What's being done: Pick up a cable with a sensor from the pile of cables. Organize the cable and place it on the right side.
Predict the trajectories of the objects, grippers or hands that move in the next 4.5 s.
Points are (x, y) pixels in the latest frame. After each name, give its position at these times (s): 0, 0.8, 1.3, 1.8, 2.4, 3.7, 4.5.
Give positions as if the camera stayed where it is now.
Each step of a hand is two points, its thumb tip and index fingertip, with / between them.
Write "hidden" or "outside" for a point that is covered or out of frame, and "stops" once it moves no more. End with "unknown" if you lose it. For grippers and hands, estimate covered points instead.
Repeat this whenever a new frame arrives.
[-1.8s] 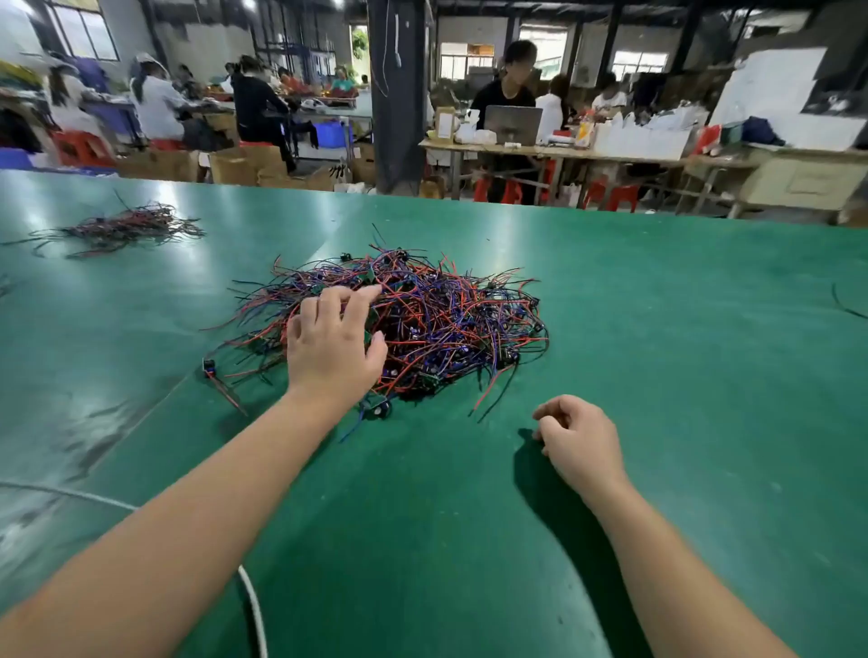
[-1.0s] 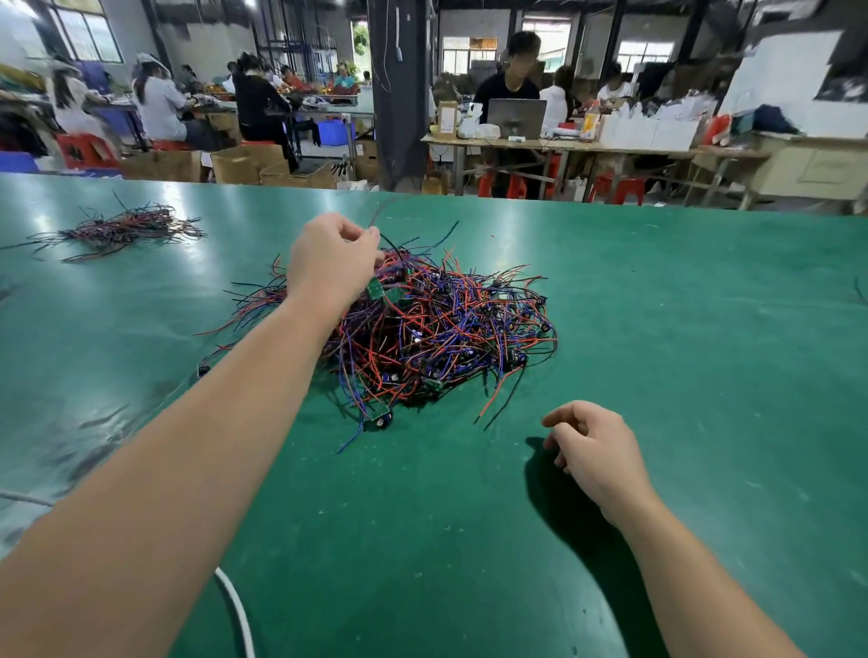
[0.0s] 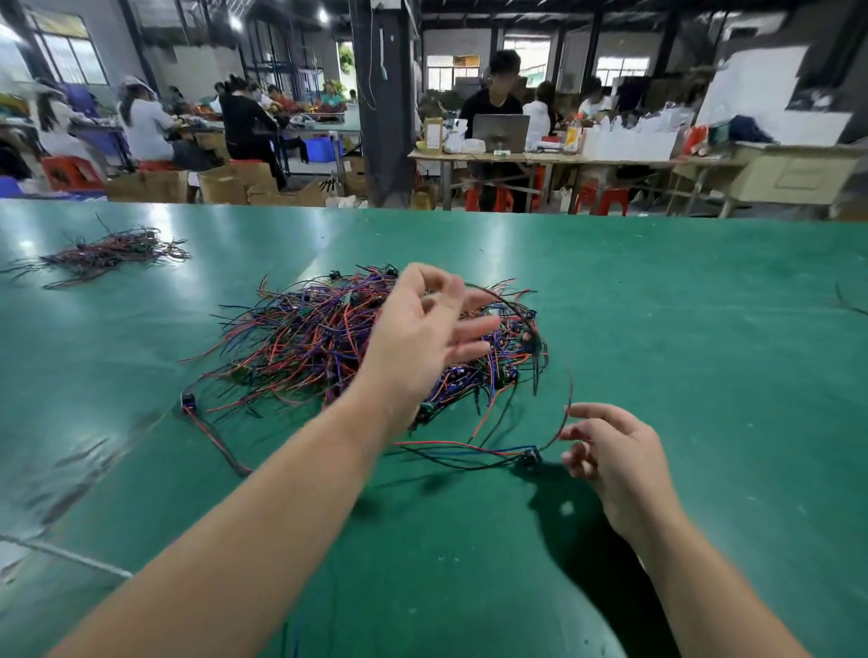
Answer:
sensor cable with coloured wires: (530, 339) (555, 443) (552, 402) (507, 439) (533, 451) (519, 411) (563, 464)
left hand: (451, 277)/(455, 290) (453, 497)/(407, 432) (519, 372)/(505, 431) (511, 417)/(530, 436) (542, 462)/(541, 466) (532, 416)/(509, 414) (558, 451)/(560, 476)
right hand: (579, 434)/(563, 418) (545, 449)/(571, 408) (557, 409)/(550, 404) (524, 422)/(532, 453) (530, 437)/(534, 434) (560, 433)/(557, 408) (555, 442)/(547, 450)

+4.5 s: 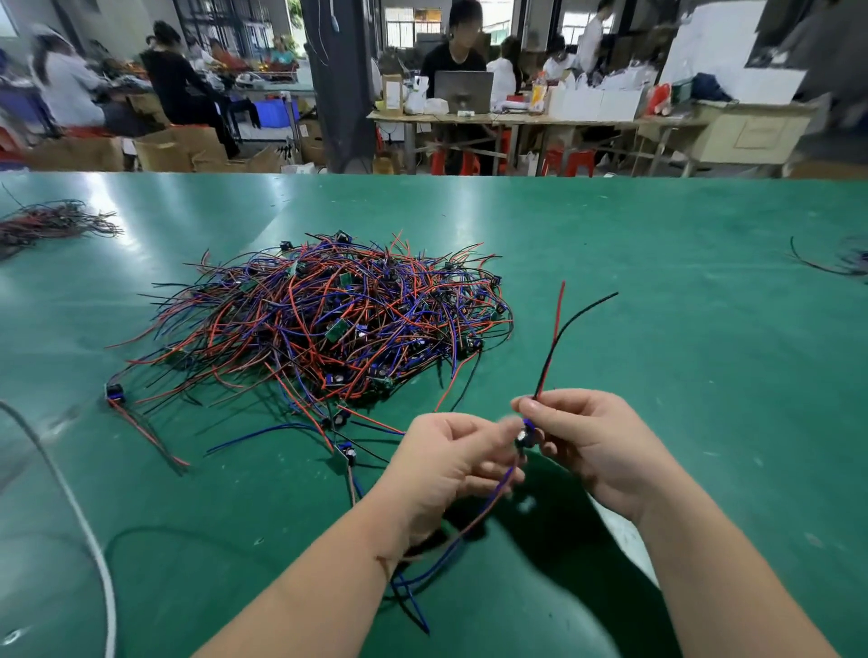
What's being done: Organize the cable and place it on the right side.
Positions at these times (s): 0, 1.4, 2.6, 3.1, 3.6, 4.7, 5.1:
sensor cable with coloured wires: (526, 434) (490, 408) (624, 384) stops
sensor cable with coloured wires: hidden hidden (508, 397) (515, 400) (516, 407) (502, 482) (533, 510)
left hand: (519, 422)/(523, 447) (483, 402)/(513, 422) (513, 414)/(510, 416) (498, 411)/(494, 409) (469, 373)/(449, 424) (526, 462)/(515, 460) (567, 502)/(547, 492)
right hand: (518, 412)/(509, 420) (483, 424)/(480, 398) (537, 375)/(511, 378) (522, 404)/(519, 401) (520, 400)/(515, 390) (515, 407)/(519, 402) (599, 363)/(612, 366)

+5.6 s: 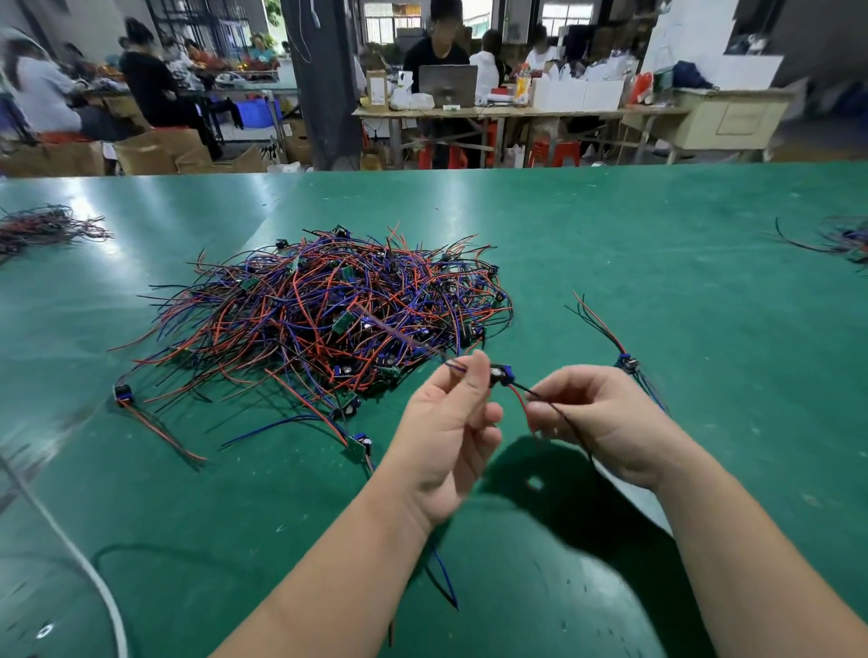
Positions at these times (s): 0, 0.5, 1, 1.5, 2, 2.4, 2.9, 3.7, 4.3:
sensor cable with coloured wires: (502, 374) (485, 373) (578, 364) (556, 448) (496, 395) (537, 376) (642, 360) stops
sensor cable with coloured wires: hidden hidden hidden hidden hidden hidden hidden (459, 368) (493, 415)
left hand: (490, 357)/(480, 370) (473, 358)/(492, 384) (524, 376)/(526, 388) (565, 459)/(553, 463) (507, 397)/(507, 410) (505, 401)/(517, 406) (457, 395)/(464, 385) (450, 350)/(481, 366) (524, 426)/(495, 367)
right hand: (526, 414)/(525, 403) (503, 415)/(491, 362) (579, 346)/(564, 350) (596, 346)/(592, 357) (520, 381)/(523, 373) (529, 391)/(532, 374) (641, 363)/(631, 353) (484, 446)/(469, 430) (486, 400)/(486, 410)

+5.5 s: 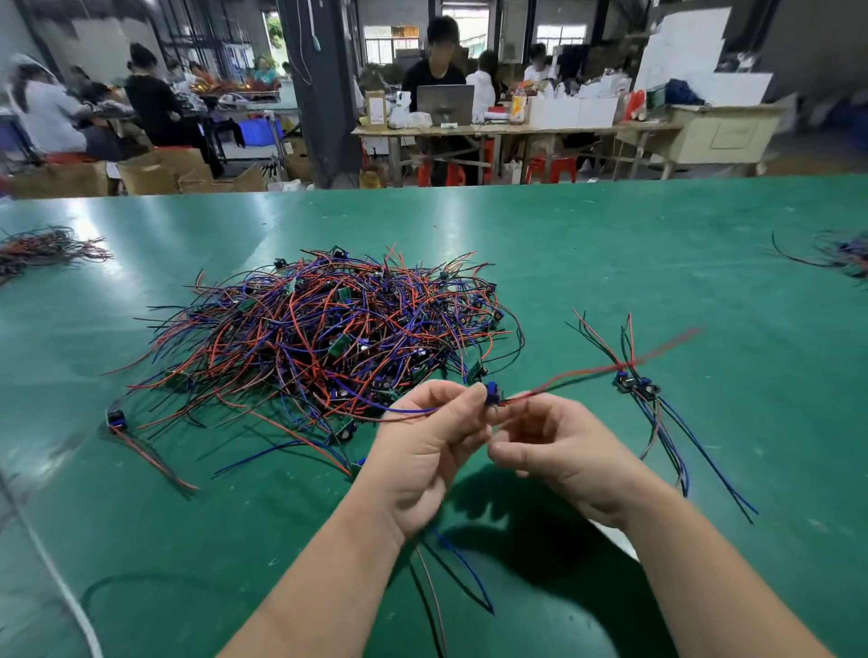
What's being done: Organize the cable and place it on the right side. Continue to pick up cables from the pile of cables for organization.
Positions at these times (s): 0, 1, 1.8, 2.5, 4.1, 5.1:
sensor cable with coloured wires: (491, 393) (518, 494) (556, 366) (667, 400) stops
left hand: (486, 398)/(472, 399) (533, 480)/(524, 482) (474, 411)/(484, 394) (438, 427)/(464, 409) (379, 400)/(378, 364) unknown
right hand: (483, 465)/(487, 430) (548, 376)/(559, 383) (552, 382)/(546, 355) (560, 396)/(547, 388) (490, 442)/(482, 436) unknown

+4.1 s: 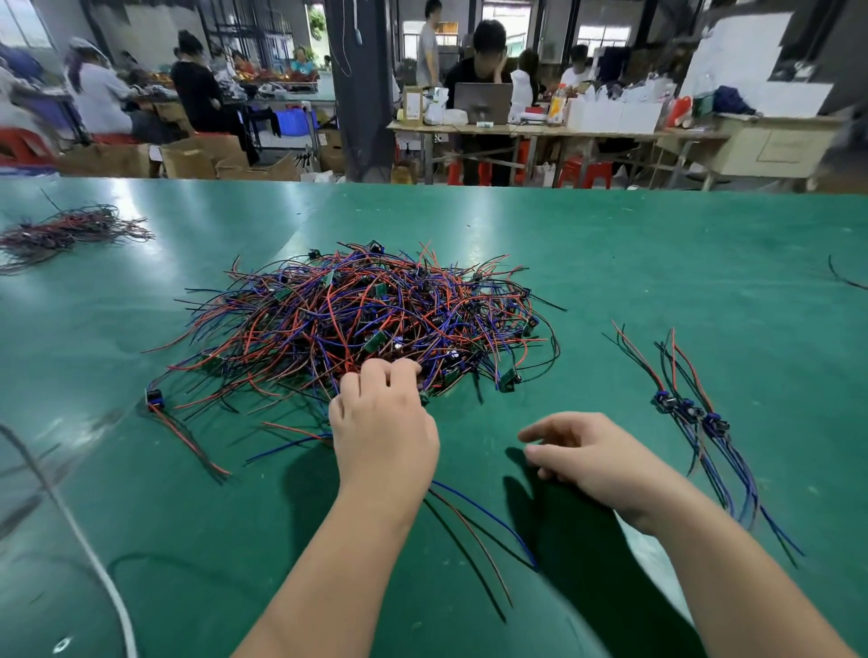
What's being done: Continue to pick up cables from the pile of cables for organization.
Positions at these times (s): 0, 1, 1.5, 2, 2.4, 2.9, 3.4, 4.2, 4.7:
sensor cable with coloured wires: hidden hidden (578, 383) (606, 387) (609, 375) (542, 419) (555, 453) (567, 474) (546, 406)

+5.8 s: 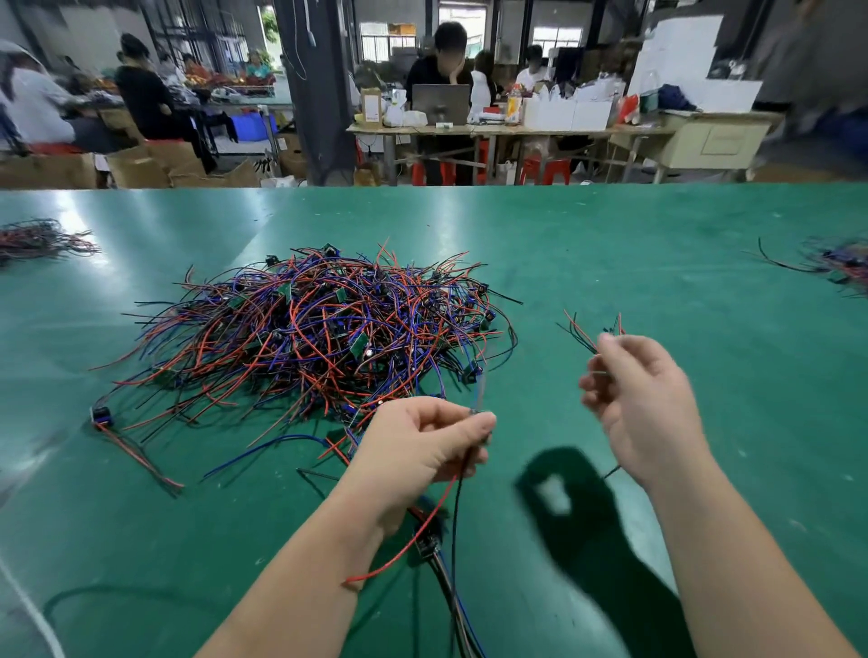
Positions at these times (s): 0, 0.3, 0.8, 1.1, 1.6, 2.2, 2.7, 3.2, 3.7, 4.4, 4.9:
sensor cable with coloured wires: (475, 431) (484, 407) (694, 396) (668, 398) (675, 409) stops
sensor cable with coloured wires: (427, 543) (427, 543) (427, 543) (447, 519) (475, 435) (503, 396) (470, 405) (479, 450) (491, 500) (496, 420) (498, 480)
left hand: (499, 425)/(486, 428) (471, 387)/(489, 420) (435, 442)/(390, 437) (451, 472)/(430, 446) (450, 395)/(461, 375) (486, 402)/(502, 379) (497, 406)/(492, 394) (510, 456)/(445, 346) (524, 517)/(535, 491) (511, 441)/(515, 413) (523, 469)/(517, 475)
right hand: (597, 337)/(607, 345) (468, 425)/(467, 394) (704, 412)/(687, 384) (647, 387)/(641, 362) (457, 457)/(453, 435) (518, 374)/(478, 354) (487, 381)/(461, 369) (482, 439)/(483, 432) (563, 362)/(575, 364) (522, 389)/(512, 383) (561, 361)/(549, 380)

